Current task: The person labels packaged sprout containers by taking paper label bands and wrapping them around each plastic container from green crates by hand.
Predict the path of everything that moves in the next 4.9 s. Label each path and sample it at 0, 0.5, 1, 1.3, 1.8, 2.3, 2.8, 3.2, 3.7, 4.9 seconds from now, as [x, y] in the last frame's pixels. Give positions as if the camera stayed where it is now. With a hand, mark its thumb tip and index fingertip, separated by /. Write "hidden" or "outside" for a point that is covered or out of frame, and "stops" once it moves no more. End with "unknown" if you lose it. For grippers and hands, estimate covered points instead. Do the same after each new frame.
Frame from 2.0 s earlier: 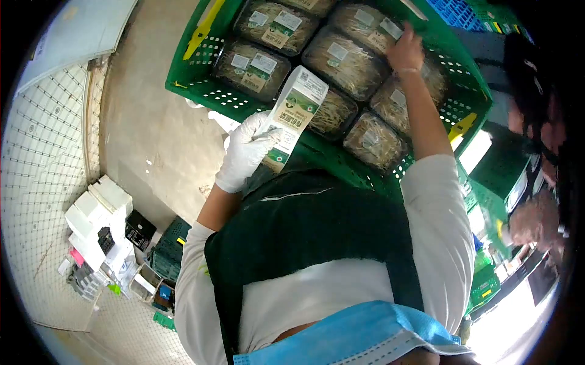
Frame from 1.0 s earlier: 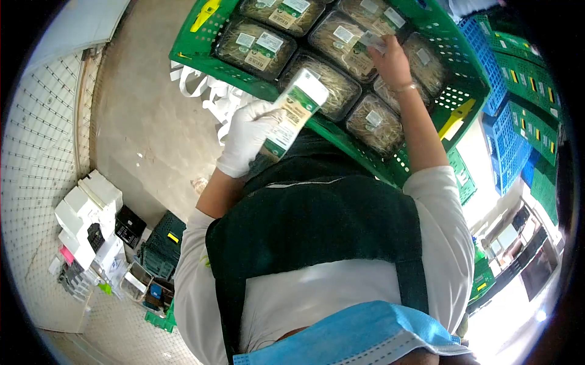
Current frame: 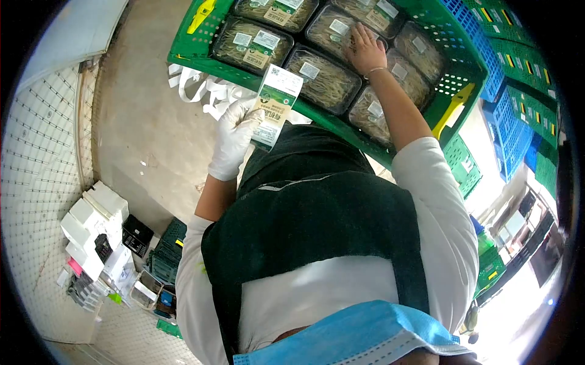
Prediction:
strip of green and white labels: [273, 106] [286, 129] [262, 113] [270, 107] [305, 130] [334, 131] [335, 126] [342, 133] [313, 106] [283, 121]
green and white product label: hidden [299, 111] [331, 87] [332, 83] stops
green and white product label: hidden hidden hidden hidden [314, 106] [408, 125] [390, 123] stops
green and white product label: hidden hidden hidden hidden hidden hidden hidden [358, 119] [414, 93] [414, 92]
left hand: [260, 113]/[264, 102] [288, 114]/[292, 107] [243, 122]/[243, 118] [265, 115]/[268, 101] [309, 114]/[314, 89] [331, 128]/[333, 123] [331, 121]/[328, 121] [344, 120]/[343, 110] [307, 115]/[314, 101] [276, 124]/[279, 116]
right hand: [346, 46]/[353, 26] [306, 117]/[301, 102] [334, 85]/[339, 74] [342, 83]/[348, 65] [332, 110]/[334, 85] [413, 124]/[416, 112] [393, 119]/[407, 109] [363, 121]/[369, 108] [414, 94]/[426, 84] [428, 69]/[439, 56]

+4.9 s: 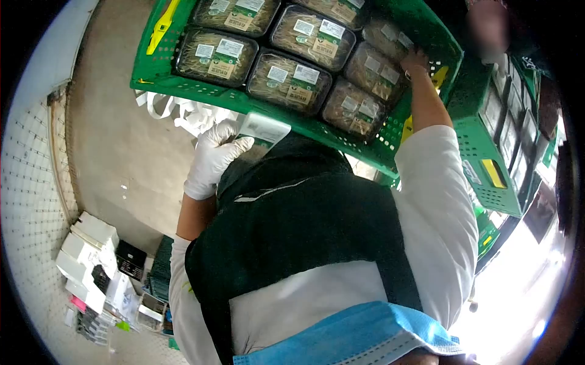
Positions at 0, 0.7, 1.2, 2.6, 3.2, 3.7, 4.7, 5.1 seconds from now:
strip of green and white labels: [258, 139] [313, 193] [401, 242] [449, 217] [456, 212] [453, 195] [468, 203] [472, 216]
green and white product label: [402, 47] [418, 126] hidden hidden hidden hidden hidden hidden
green and white product label: hidden [337, 179] [414, 238] [452, 185] stops
green and white product label: hidden hidden hidden [474, 177] [473, 163] [473, 163] [473, 163] hidden
green and white product label: hidden hidden hidden hidden [464, 206] [478, 119] hidden hidden
green and white product label: hidden hidden hidden hidden hidden hidden [493, 154] [497, 172]
left hand: [251, 143]/[253, 133] [321, 178]/[312, 180] [406, 237]/[409, 226] [449, 217]/[449, 215] [458, 209]/[459, 203] [448, 205]/[449, 200] [465, 210]/[466, 205] [474, 214]/[476, 210]
right hand: [399, 55]/[410, 42] [332, 192]/[338, 177] [418, 243]/[420, 238] [480, 177]/[481, 168] [467, 206]/[469, 201] [476, 125]/[487, 112] [493, 155]/[505, 152] [475, 215]/[477, 211]

